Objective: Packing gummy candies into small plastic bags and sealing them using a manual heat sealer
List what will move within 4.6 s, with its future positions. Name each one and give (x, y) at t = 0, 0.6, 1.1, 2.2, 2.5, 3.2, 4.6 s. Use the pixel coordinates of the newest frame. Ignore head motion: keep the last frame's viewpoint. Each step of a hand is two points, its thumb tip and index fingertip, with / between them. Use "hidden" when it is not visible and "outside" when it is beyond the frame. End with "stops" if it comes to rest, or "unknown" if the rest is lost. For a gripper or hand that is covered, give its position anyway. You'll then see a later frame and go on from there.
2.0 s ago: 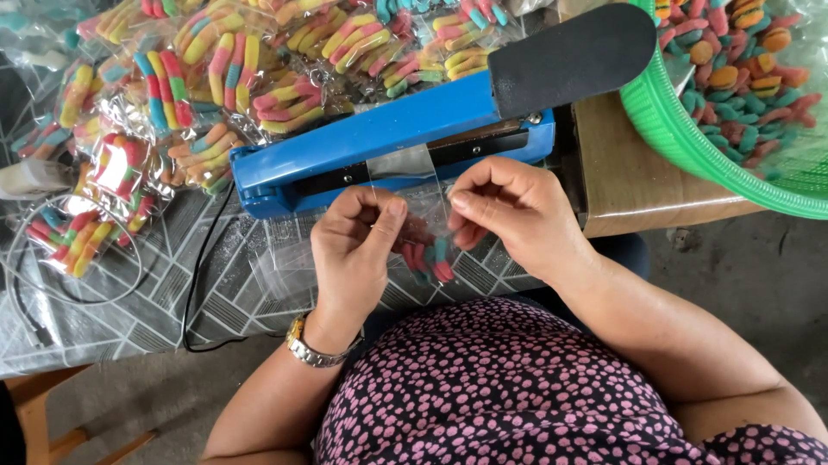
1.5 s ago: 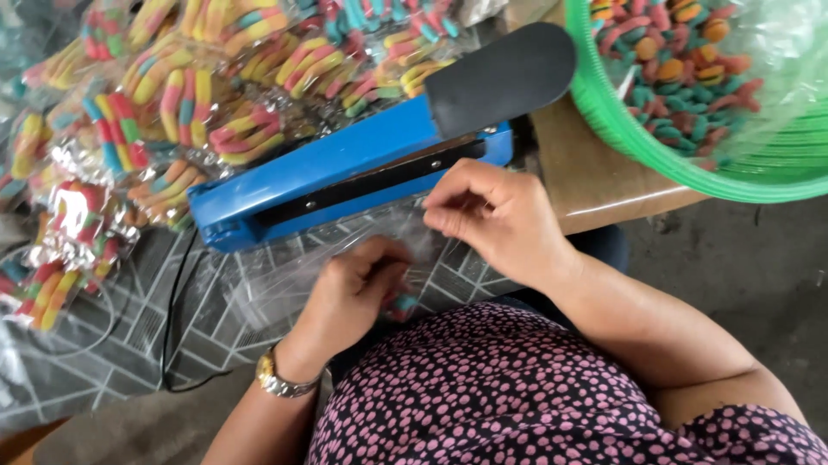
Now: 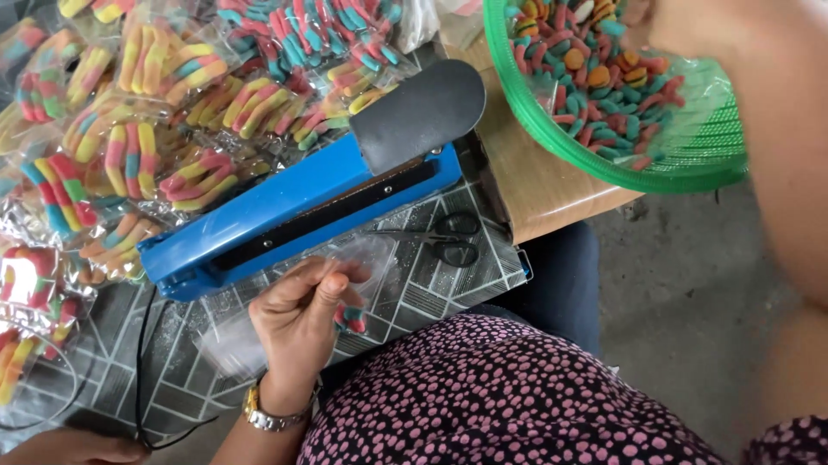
bunch of pink and blue gummy worms: hidden hidden hidden (646, 80) (616, 66) hidden (613, 75)
left hand: (345, 281)/(352, 274) (356, 282)/(364, 277) (358, 282)/(367, 276) (357, 276)/(366, 273) (358, 278)/(365, 271) (361, 281)/(371, 276) (350, 282)/(359, 277)
right hand: (621, 51)/(624, 25) (600, 122)/(611, 107) (644, 112)/(664, 104) (628, 101)/(627, 94) (616, 84)/(615, 65) (571, 125)/(579, 103) (612, 78)/(619, 57)

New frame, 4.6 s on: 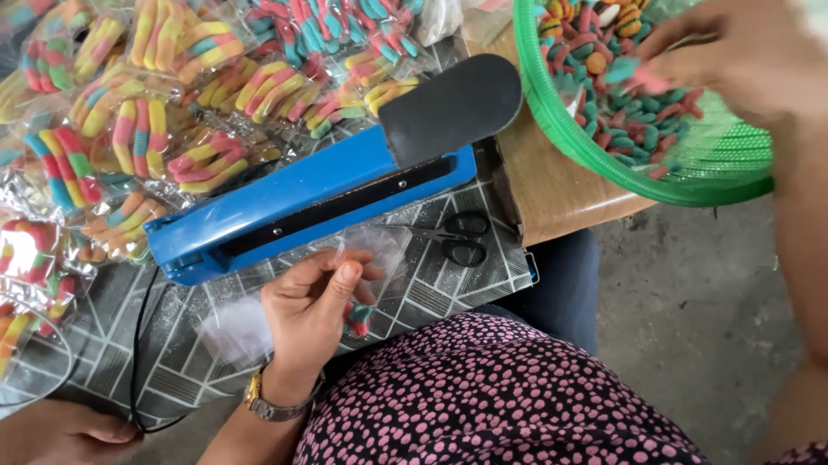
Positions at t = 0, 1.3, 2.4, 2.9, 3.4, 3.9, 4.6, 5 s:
small clear plastic candy bag: (369, 274) (376, 287) (378, 286) (378, 285) (370, 281) (374, 281) (368, 295) (371, 293)
bunch of pink and blue gummy worms: (634, 74) (384, 231) (389, 240) (392, 234) (389, 235) (388, 229) (441, 241) (432, 254)
left hand: (356, 267)/(365, 263) (387, 263)/(387, 257) (381, 268)/(381, 266) (379, 258)/(379, 259) (367, 252)/(371, 256) (367, 258)/(367, 257) (368, 275)/(389, 270) (374, 287)/(404, 263)
right hand: (633, 77)/(641, 56) (394, 253)/(401, 235) (394, 256)/(393, 227) (400, 245)/(387, 218) (396, 246)/(391, 225) (393, 230)/(391, 208) (460, 248)/(454, 209) (452, 254)/(437, 225)

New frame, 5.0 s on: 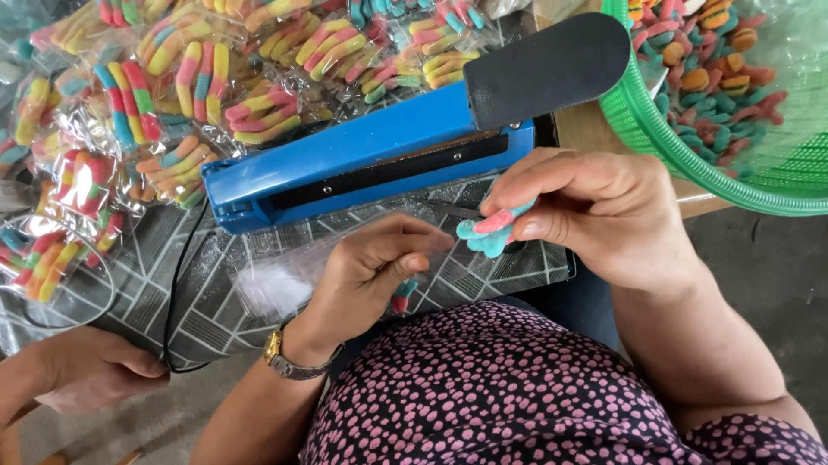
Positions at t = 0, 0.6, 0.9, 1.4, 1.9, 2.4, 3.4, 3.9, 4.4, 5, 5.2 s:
small clear plastic candy bag: (417, 265) (421, 257) (428, 256) (444, 248) (465, 241) (466, 237) (458, 234) (447, 224) (449, 237) (475, 242) (472, 248)
bunch of pink and blue gummy worms: (490, 230) (482, 226) (478, 219) (479, 213) (490, 211) (474, 220) (465, 226) (453, 216) (452, 234) (487, 233) (481, 241)
left hand: (422, 258)/(451, 239) (430, 254)/(450, 227) (433, 248)/(450, 227) (444, 246)/(459, 225) (462, 244)/(468, 212) (480, 246)/(480, 212) (478, 247)/(468, 180) (470, 243)/(456, 173) (477, 251)/(465, 175) (473, 267)/(478, 251) (476, 273)/(477, 241)
right hand: (511, 232)/(500, 200) (501, 227)/(486, 189) (491, 226)/(490, 193) (488, 213)/(476, 194) (511, 205)/(486, 173) (483, 218)/(477, 188) (485, 233)/(474, 208) (490, 208)/(473, 195) (483, 222)/(470, 234) (513, 224)/(532, 220) (513, 228)/(526, 224)

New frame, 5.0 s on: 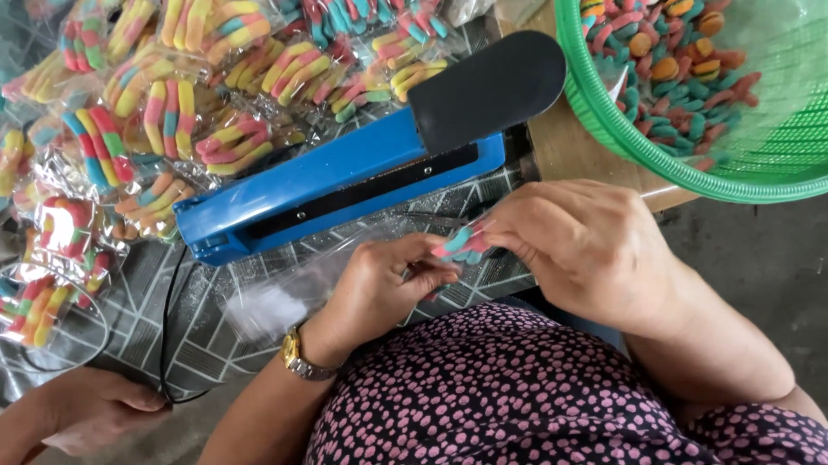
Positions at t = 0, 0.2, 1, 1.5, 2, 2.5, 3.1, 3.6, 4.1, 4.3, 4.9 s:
small clear plastic candy bag: (450, 256) (449, 262) (442, 268) (439, 253) (435, 253) (400, 238) (411, 235) stops
bunch of pink and blue gummy worms: (462, 245) (456, 254) (445, 263) (436, 253) (440, 258) (382, 211) (397, 206) (397, 203) (395, 204) (394, 202) (396, 210)
blue heat sealer lever with black handle: (366, 150) (366, 150) (366, 150) (366, 150) (366, 150) (366, 150) (366, 150) (366, 150) (375, 157) (377, 159) (366, 174)
left hand: (454, 278)/(459, 261) (458, 284)/(457, 252) (465, 273)/(447, 265) (441, 257)/(443, 238) (417, 258)/(439, 236) (412, 230)/(412, 231) (416, 225)/(428, 235) (412, 224)/(427, 233) (413, 221)/(430, 236) (412, 223)/(429, 233) (433, 280)/(453, 227)
right hand: (480, 239)/(499, 233) (482, 242)/(496, 237) (475, 249)/(461, 240) (455, 257)/(469, 241) (463, 236)/(461, 225) (397, 256)/(386, 218) (403, 199)/(411, 167) (461, 245)/(448, 197) unknown

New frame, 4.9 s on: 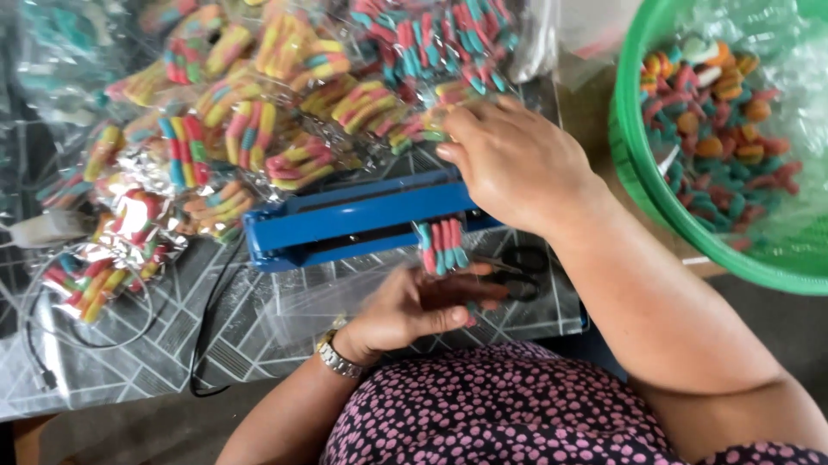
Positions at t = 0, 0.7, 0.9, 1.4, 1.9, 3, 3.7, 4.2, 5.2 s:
blue heat sealer lever with black handle: (414, 207) (410, 216) (409, 219) (407, 219) (405, 218) stops
left hand: (469, 316)/(492, 268) (452, 277)/(488, 268) (454, 277)/(489, 272) (451, 277)/(488, 268) stops
right hand: (444, 150)/(447, 126) (447, 157)/(450, 134) (448, 159)/(451, 136) stops

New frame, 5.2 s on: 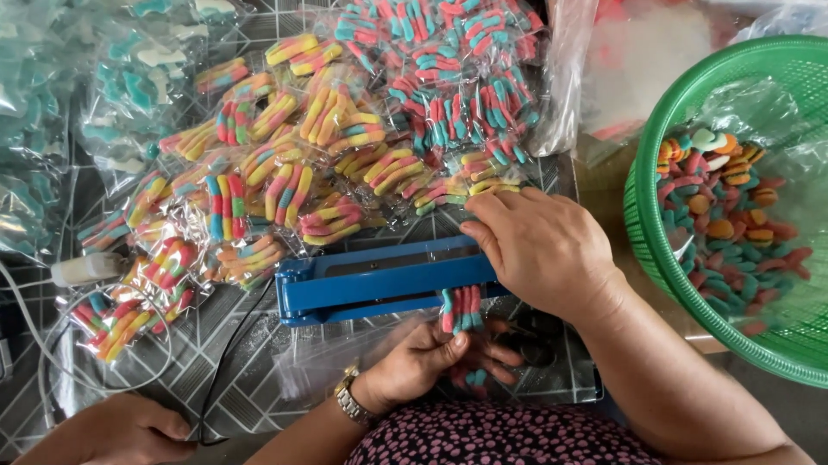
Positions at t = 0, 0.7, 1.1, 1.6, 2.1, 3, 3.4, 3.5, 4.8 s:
blue heat sealer lever with black handle: (422, 276) (426, 269) (427, 269) (436, 282) (464, 293) (464, 293) (464, 293) (464, 293) (452, 269)
left hand: (465, 337)/(507, 328) (472, 342)/(501, 317) (475, 355)/(503, 321) (467, 339)/(503, 327) (465, 325)/(499, 331) (476, 333)/(505, 352) (470, 326)/(492, 353) (468, 328)/(482, 362) (460, 335)/(497, 322)
right hand: (467, 227)/(475, 208) (466, 218)/(480, 215) (465, 217)/(486, 216) (475, 221)/(488, 215) (498, 329)/(489, 307) (503, 321)/(473, 276) (488, 318)/(450, 287) (478, 318)/(444, 288) (483, 204)/(498, 185)

